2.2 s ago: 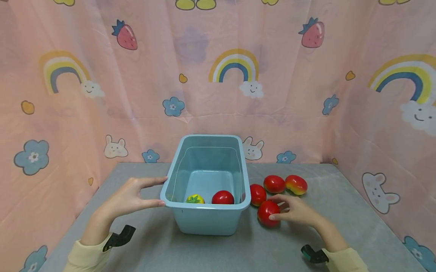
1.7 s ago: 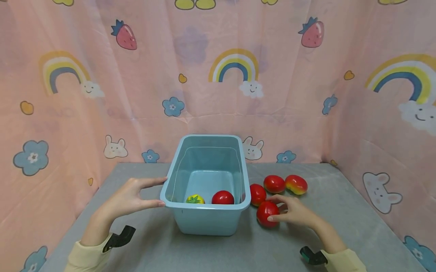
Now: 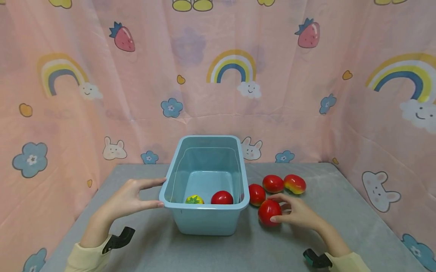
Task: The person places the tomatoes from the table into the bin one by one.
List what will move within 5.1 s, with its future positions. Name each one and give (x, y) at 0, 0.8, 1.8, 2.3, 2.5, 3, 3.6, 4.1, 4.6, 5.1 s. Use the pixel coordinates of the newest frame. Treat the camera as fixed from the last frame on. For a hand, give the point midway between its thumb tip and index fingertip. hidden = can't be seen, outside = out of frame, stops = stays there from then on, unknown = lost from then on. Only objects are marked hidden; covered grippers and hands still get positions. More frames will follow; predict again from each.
red and yellow tomato: (270, 213) (271, 207) (273, 197) (273, 191) (273, 189) (271, 183) (268, 177) (265, 170) (259, 161) (251, 155)
right hand: (275, 207) (276, 203) (278, 193) (278, 188) (277, 186) (276, 179) (274, 173) (271, 167) (264, 158) (257, 151)

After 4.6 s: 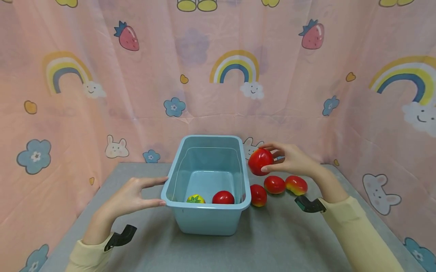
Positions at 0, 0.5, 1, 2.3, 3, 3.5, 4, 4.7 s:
red and yellow tomato: (261, 162) (254, 155) (246, 150) (222, 147) (212, 147) (206, 148) (223, 174) (223, 174)
right hand: (266, 159) (260, 152) (253, 146) (229, 142) (220, 143) (214, 143) (217, 143) (247, 144)

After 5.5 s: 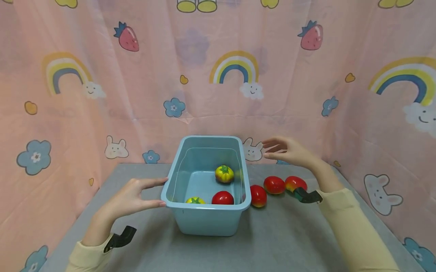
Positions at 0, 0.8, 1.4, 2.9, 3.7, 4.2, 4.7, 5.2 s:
right hand: (269, 150) (289, 155) (299, 162) (303, 175) (299, 179) stops

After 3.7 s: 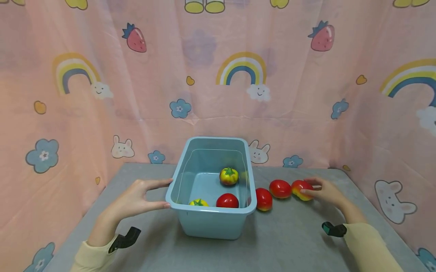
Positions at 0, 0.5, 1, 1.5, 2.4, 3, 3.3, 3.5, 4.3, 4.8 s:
red and yellow tomato: (302, 190) (302, 191) (302, 191) (304, 191) (307, 190) (308, 188) (307, 186) (307, 186) (302, 180) (295, 177)
right hand: (307, 185) (307, 186) (307, 186) (308, 187) (312, 185) (313, 183) (312, 181) (312, 180) (306, 177) (299, 174)

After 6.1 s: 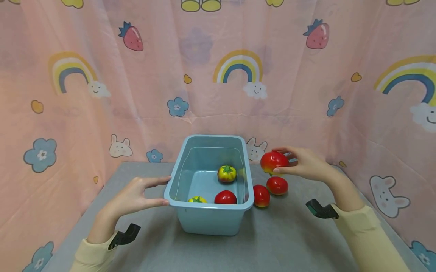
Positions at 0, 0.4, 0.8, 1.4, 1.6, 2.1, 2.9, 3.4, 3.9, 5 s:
red and yellow tomato: (275, 163) (265, 159) (256, 156) (241, 150) (236, 149) (223, 147) (202, 169) stops
right hand: (279, 161) (269, 157) (261, 154) (246, 148) (241, 147) (229, 144) (224, 144) (243, 145) (257, 151) (270, 166)

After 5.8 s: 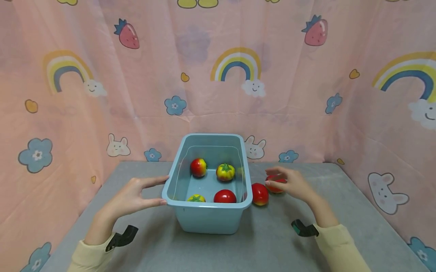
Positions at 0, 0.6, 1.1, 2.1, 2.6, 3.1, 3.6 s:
right hand: (271, 177) (273, 187) (272, 192) (264, 191) stops

